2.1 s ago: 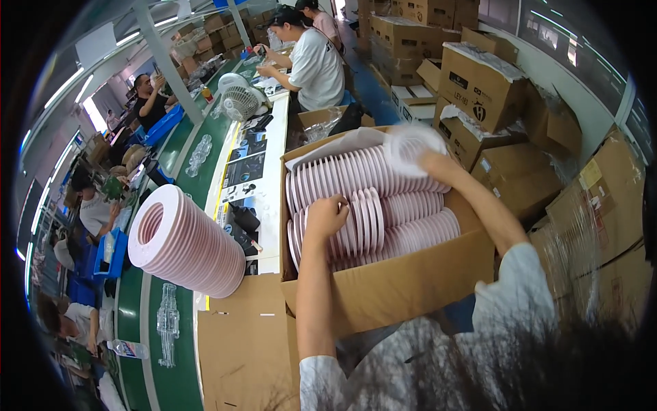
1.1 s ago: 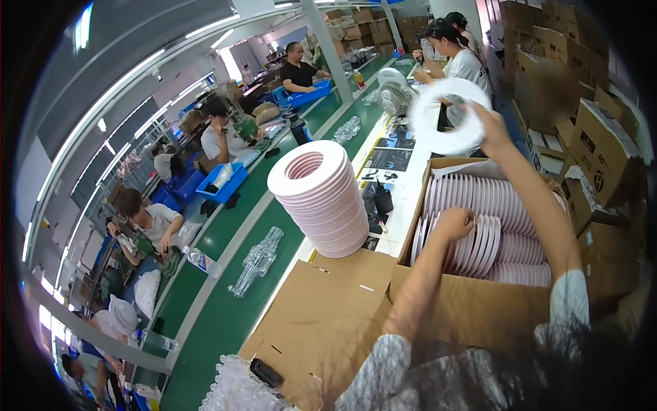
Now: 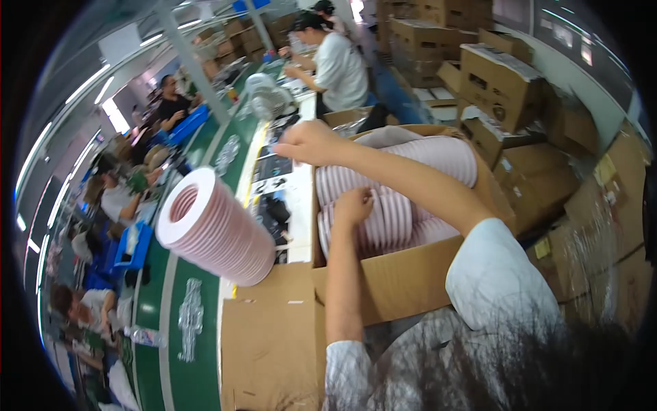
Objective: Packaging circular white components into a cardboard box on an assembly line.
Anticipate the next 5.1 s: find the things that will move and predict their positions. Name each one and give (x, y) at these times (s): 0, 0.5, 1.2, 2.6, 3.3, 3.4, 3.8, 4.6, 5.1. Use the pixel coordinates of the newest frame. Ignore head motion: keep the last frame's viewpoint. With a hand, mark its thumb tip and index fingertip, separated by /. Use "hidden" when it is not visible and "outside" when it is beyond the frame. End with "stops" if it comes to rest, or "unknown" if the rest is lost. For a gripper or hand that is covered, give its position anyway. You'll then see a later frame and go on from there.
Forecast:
flat white plastic ring: hidden (410, 211) (432, 137) (450, 155) (389, 95) (313, 95) (185, 188) (184, 198) (184, 198)
left hand: (370, 198)/(369, 195) (374, 201)/(372, 198) (376, 199)/(374, 197) (385, 198)/(385, 196) (383, 200)/(382, 197) (382, 199)/(381, 197) (393, 191)/(388, 172) (382, 199)/(382, 197) (375, 199)/(375, 195)
right hand: (280, 153)/(289, 157) (403, 192)/(405, 202) (458, 140)/(448, 132) (465, 152)/(456, 145) (401, 94)/(396, 97) (334, 76)/(326, 79) (192, 161)/(199, 136) (335, 148)/(351, 143) (439, 216)/(429, 212)

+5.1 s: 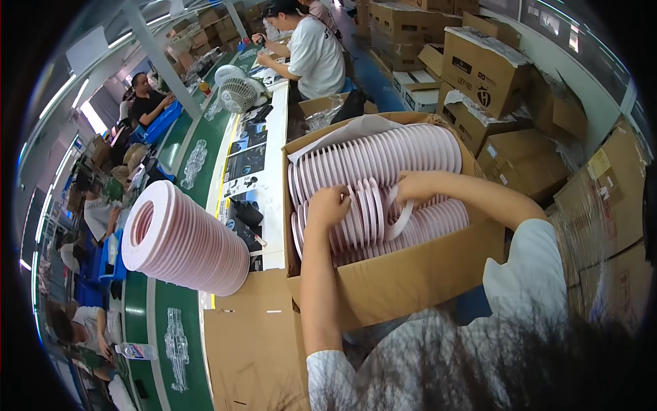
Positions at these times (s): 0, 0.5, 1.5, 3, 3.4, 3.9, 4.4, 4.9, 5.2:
flat white plastic ring: (399, 211) (424, 181) (423, 174) (402, 124) (165, 135) (145, 218) stops
flat white plastic ring: hidden hidden hidden hidden hidden hidden (384, 204) (378, 207) (389, 163)
left hand: (346, 197)/(346, 192) (351, 196)/(350, 194) (354, 194)/(353, 193) (355, 191)/(353, 187) (348, 190)/(349, 185) (351, 184)/(341, 163) (344, 186)/(336, 190) (333, 193)/(330, 192) (340, 192)/(336, 189)
right hand: (416, 210)/(405, 206) (432, 159)/(430, 168) (431, 155)/(423, 154) (417, 130)/(412, 123) (195, 100)/(195, 102) (160, 181)/(172, 169) (354, 148)/(354, 142) (373, 182)/(374, 190) (396, 146)/(394, 154)

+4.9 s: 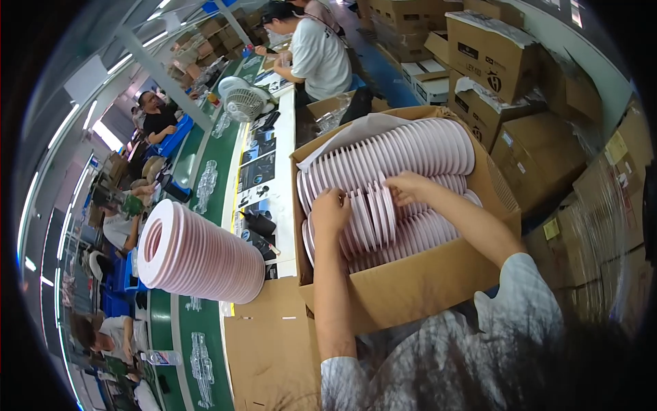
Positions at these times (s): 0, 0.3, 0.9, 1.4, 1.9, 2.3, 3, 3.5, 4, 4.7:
flat white plastic ring: (390, 209) (397, 165) (403, 150) (447, 181) (442, 86) (429, 139) (175, 160) (167, 220) (164, 229) (158, 233)
left hand: (344, 198)/(341, 197) (350, 196)/(347, 194) (354, 198)/(351, 195) (359, 196)/(358, 194) (362, 200)/(361, 197) (363, 199)/(363, 195) (366, 198)/(366, 196) (365, 194)/(359, 175) (367, 189)/(365, 178) (365, 200)/(365, 195)
right hand: (384, 183)/(387, 192) (404, 146)/(402, 154) (413, 140)/(409, 126) (461, 146)/(435, 171) (454, 110)/(449, 104) (447, 145)/(446, 144) (187, 130)/(190, 125) (166, 196)/(172, 177) (205, 247)/(174, 237) (361, 149)/(361, 135)

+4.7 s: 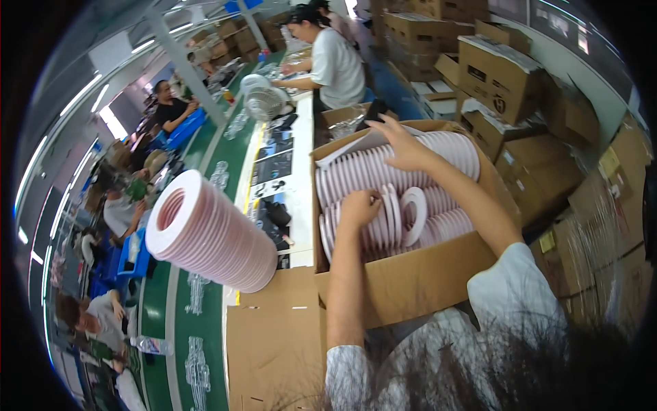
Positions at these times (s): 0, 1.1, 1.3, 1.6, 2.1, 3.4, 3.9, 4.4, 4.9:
flat white plastic ring: (413, 216) (446, 199) (440, 162) (438, 176) (433, 158) (164, 160) (178, 188) (168, 211) (168, 211)
flat white plastic ring: hidden hidden hidden hidden hidden hidden hidden (396, 216) (405, 189)
left hand: (377, 203)/(376, 198) (373, 203)/(373, 200) (377, 203)/(376, 201) (376, 204)/(376, 202) (377, 202)/(377, 200) (365, 206)/(365, 198) (379, 187)/(374, 178) (364, 200)/(361, 200) (364, 201)/(362, 198)
right hand: (379, 153)/(379, 140) (441, 174)/(436, 175) (456, 150)/(449, 140) (457, 158)/(441, 156) (447, 158)/(441, 151) (182, 129)/(187, 125) (197, 153)/(202, 143) (391, 183)/(395, 193) (405, 160)/(400, 169)

